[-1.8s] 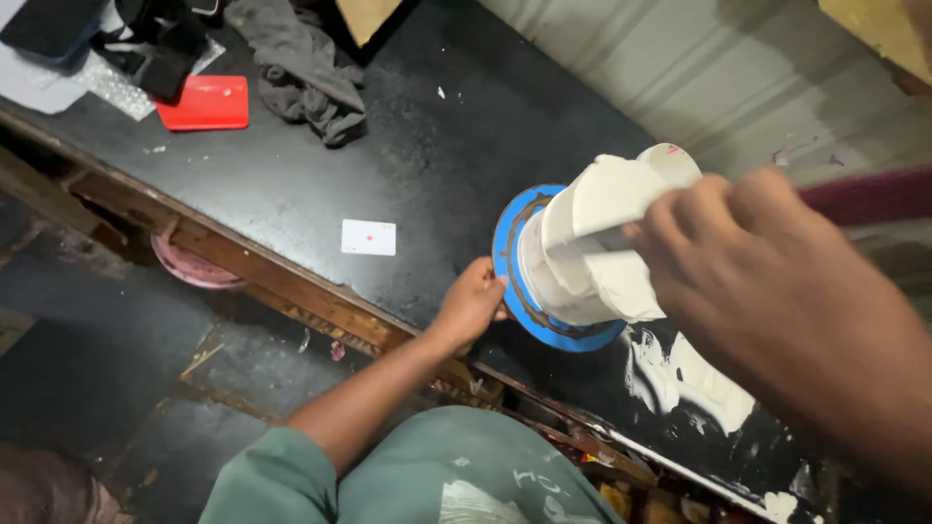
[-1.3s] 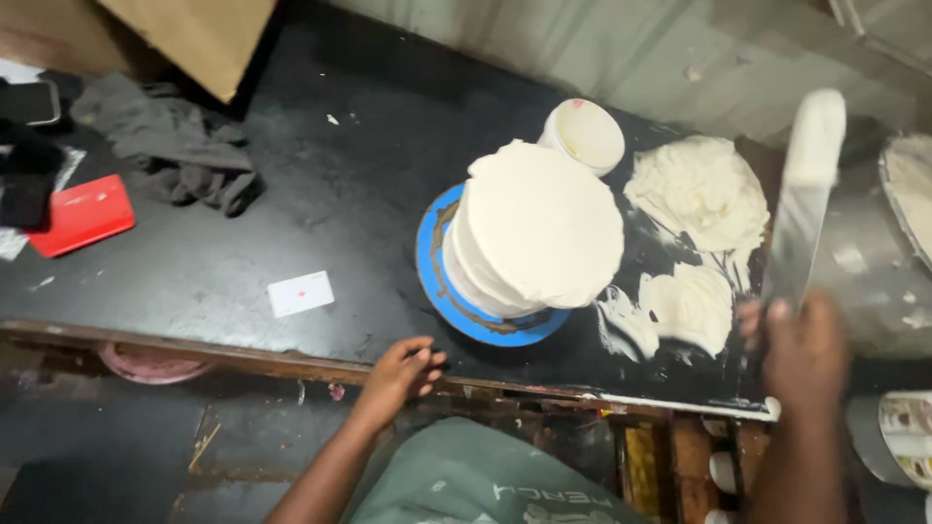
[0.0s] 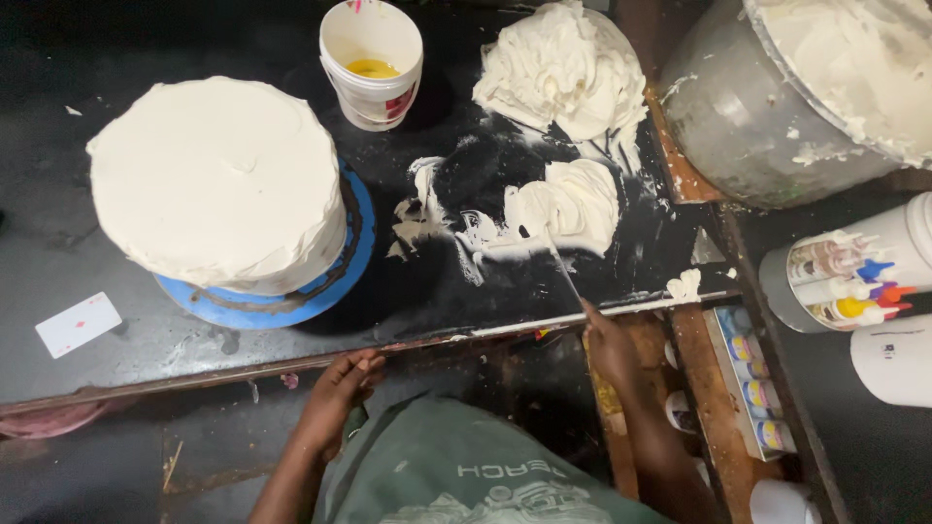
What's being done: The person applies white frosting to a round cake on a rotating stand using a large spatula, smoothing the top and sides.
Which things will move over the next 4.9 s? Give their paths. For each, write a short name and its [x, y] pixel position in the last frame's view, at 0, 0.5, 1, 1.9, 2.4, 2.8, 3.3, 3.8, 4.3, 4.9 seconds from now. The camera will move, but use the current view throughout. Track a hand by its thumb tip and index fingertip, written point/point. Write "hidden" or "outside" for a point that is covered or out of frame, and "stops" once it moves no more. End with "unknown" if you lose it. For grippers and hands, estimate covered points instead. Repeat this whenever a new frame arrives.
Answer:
large metal spatula with purple handle: [571, 284] [475, 312] [428, 303] [180, 255] [187, 292] [158, 270] outside [628, 206] [608, 276] [562, 274]
round white frosted cake: [221, 186] [188, 194] [226, 204] [243, 202] [278, 199] [243, 197] [200, 223] [245, 200] stops
blue rotating cake stand: [262, 240] [234, 244] [264, 244] [282, 235] [302, 236] [279, 235] [257, 247] [279, 247] stops
left hand: [363, 362]/[374, 353] [276, 316]/[303, 313] [243, 300]/[260, 288] [272, 296]/[285, 282] [325, 310]/[345, 307] [268, 289]/[289, 289] [227, 289]/[248, 282] [274, 351]/[302, 336] [382, 369]/[394, 358] [358, 352]/[365, 336]
right hand: [591, 327]/[584, 300] [516, 340]/[503, 321] unknown

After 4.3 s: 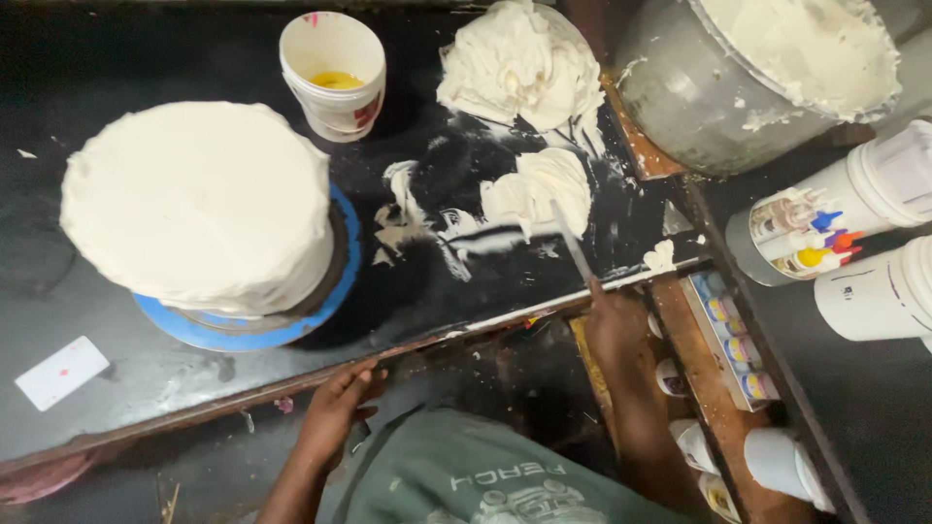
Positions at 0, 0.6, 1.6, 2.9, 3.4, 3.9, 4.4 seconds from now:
large metal spatula with purple handle: [580, 261] [535, 263] [370, 208] [84, 287] [130, 302] [137, 68] [572, 268]
round white frosted cake: [201, 207] [201, 207] [198, 223] [261, 200] [241, 199] [235, 207] [235, 207]
blue rotating cake stand: [245, 258] [245, 258] [240, 264] [288, 244] [270, 248] [263, 255] [263, 255]
left hand: [363, 377]/[374, 365] [336, 361]/[342, 345] [216, 318]/[240, 304] [296, 317]/[317, 323] [215, 302]/[239, 305] [232, 341]/[263, 332] [304, 393]/[323, 394]
right hand: [596, 306]/[589, 284] [556, 302]/[546, 277] [472, 245]/[400, 198] [135, 297]/[112, 241] [197, 319]/[157, 250] [312, 89]/[231, 58] [587, 305]/[578, 299]

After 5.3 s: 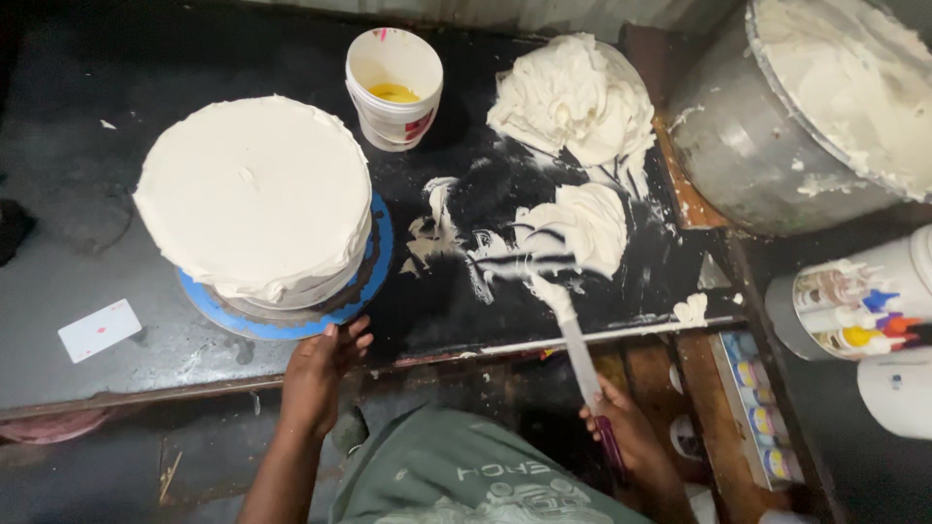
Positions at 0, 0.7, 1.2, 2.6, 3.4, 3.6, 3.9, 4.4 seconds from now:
large metal spatula with purple handle: [581, 361] [613, 325] [282, 186] [178, 273] [217, 283] [230, 292] stops
round white frosted cake: [256, 199] [316, 195] [302, 209] [320, 202] [292, 192] [296, 201] [301, 198] [320, 197]
blue rotating cake stand: [284, 250] [327, 242] [322, 243] [333, 241] [313, 240] [317, 249] [316, 246] [324, 248]
left hand: [329, 325]/[357, 328] [291, 317]/[309, 310] [292, 307]/[315, 305] [312, 302]/[336, 306] [258, 294]/[271, 285] [273, 303]/[288, 299] [278, 309]/[292, 306] [255, 288]/[270, 278]
right hand: [593, 398]/[587, 376] [671, 367]/[649, 339] [380, 216]/[299, 190] [239, 290]/[190, 229] [296, 304]/[269, 240] [303, 302]/[280, 237] [313, 302]/[292, 239] [321, 297]/[305, 234]

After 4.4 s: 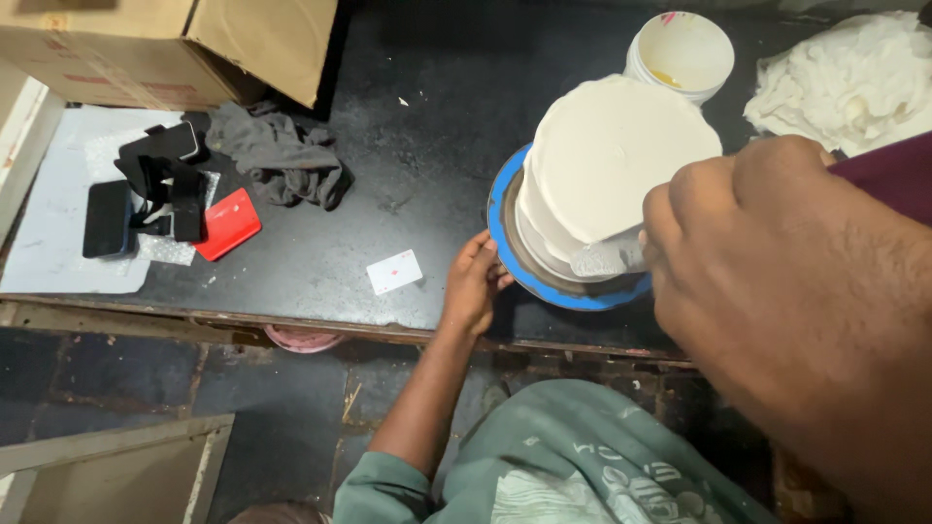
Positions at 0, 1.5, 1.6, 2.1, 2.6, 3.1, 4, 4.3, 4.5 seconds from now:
large metal spatula with purple handle: [632, 253] [654, 245] [678, 261] outside [840, 369] [863, 351] [757, 349] [790, 343] [872, 290]
round white frosted cake: [615, 175] [601, 168] [610, 171] [601, 185] [566, 168] [553, 186] [548, 165] [556, 162] [553, 176]
blue rotating cake stand: [572, 224] [565, 218] [564, 217] [568, 227] [539, 213] [529, 224] [528, 202] [534, 206] [533, 217]
left hand: [507, 252]/[517, 245] [493, 250]/[497, 232] [520, 268]/[525, 253] [493, 245]/[507, 235] [523, 279]/[526, 266] [550, 292]/[560, 275] [514, 272]/[528, 260] [490, 263]/[499, 247] [461, 250]/[478, 243]
right hand: [746, 279]/[734, 213] [807, 284]/[810, 218] [772, 270]/[780, 218] [913, 365]/[918, 354] [821, 398]/[813, 380] [873, 410]/[876, 386] [772, 385]/[756, 365] [798, 371]/[782, 349] [887, 331]/[861, 310]

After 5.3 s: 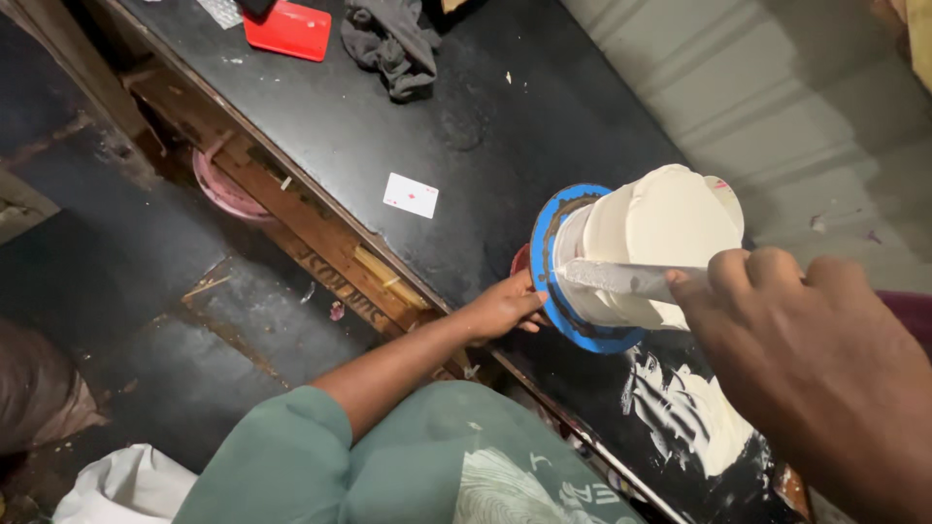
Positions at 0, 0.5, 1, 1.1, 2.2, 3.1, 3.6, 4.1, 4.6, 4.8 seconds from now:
large metal spatula with purple handle: [660, 282] [643, 258] [639, 236] [638, 256] hidden [705, 500] [639, 445] [805, 417] [646, 288] [656, 296]
round white frosted cake: [655, 250] [652, 246] [646, 258] [650, 255] [656, 259] [656, 259] [656, 259] [657, 277] stops
blue rotating cake stand: [597, 268] [600, 269] [596, 279] [596, 275] [585, 280] [585, 280] [585, 280] [592, 291] [601, 292] [605, 291]
left hand: [547, 295]/[559, 285] [544, 275]/[555, 272] [544, 295]/[550, 297] [546, 297]/[554, 293] [505, 297]/[513, 289] [541, 416]/[543, 411] [546, 348]/[545, 331] [535, 302]/[544, 303] [556, 327]/[567, 331] [559, 326]/[570, 330]
right hand: [740, 339]/[699, 263] [710, 314]/[699, 277] [685, 272]/[688, 237] [693, 294]/[688, 262] [876, 469]/[889, 464] outside/[705, 517] [649, 475]/[639, 449] [862, 477]/[841, 433] [709, 328]/[684, 287] [715, 336]/[687, 298]

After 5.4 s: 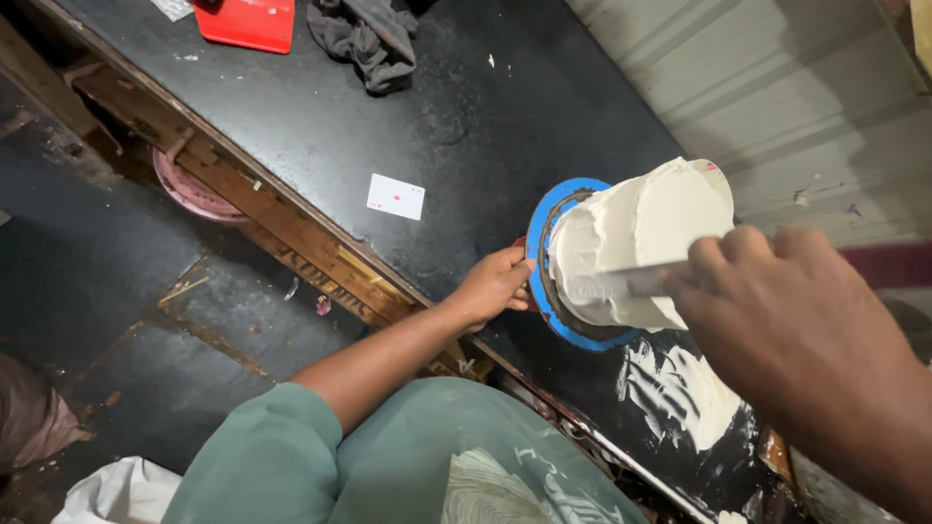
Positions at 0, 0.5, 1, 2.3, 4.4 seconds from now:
large metal spatula with purple handle: [663, 279] [661, 282] [647, 257] [646, 276] hidden
round white frosted cake: [648, 245] [644, 240] [647, 241] [646, 232] [618, 226]
blue rotating cake stand: [594, 263] [587, 259] [589, 260] [583, 253] [560, 244]
left hand: [532, 264]/[546, 268] [527, 226]/[538, 237] [539, 295]/[546, 304] [523, 244]/[530, 248] [483, 285]/[490, 289]
right hand: [719, 319]/[702, 284] [723, 317]/[688, 272] [711, 301]/[699, 257] [700, 315]/[692, 270] [827, 405]/[831, 375]

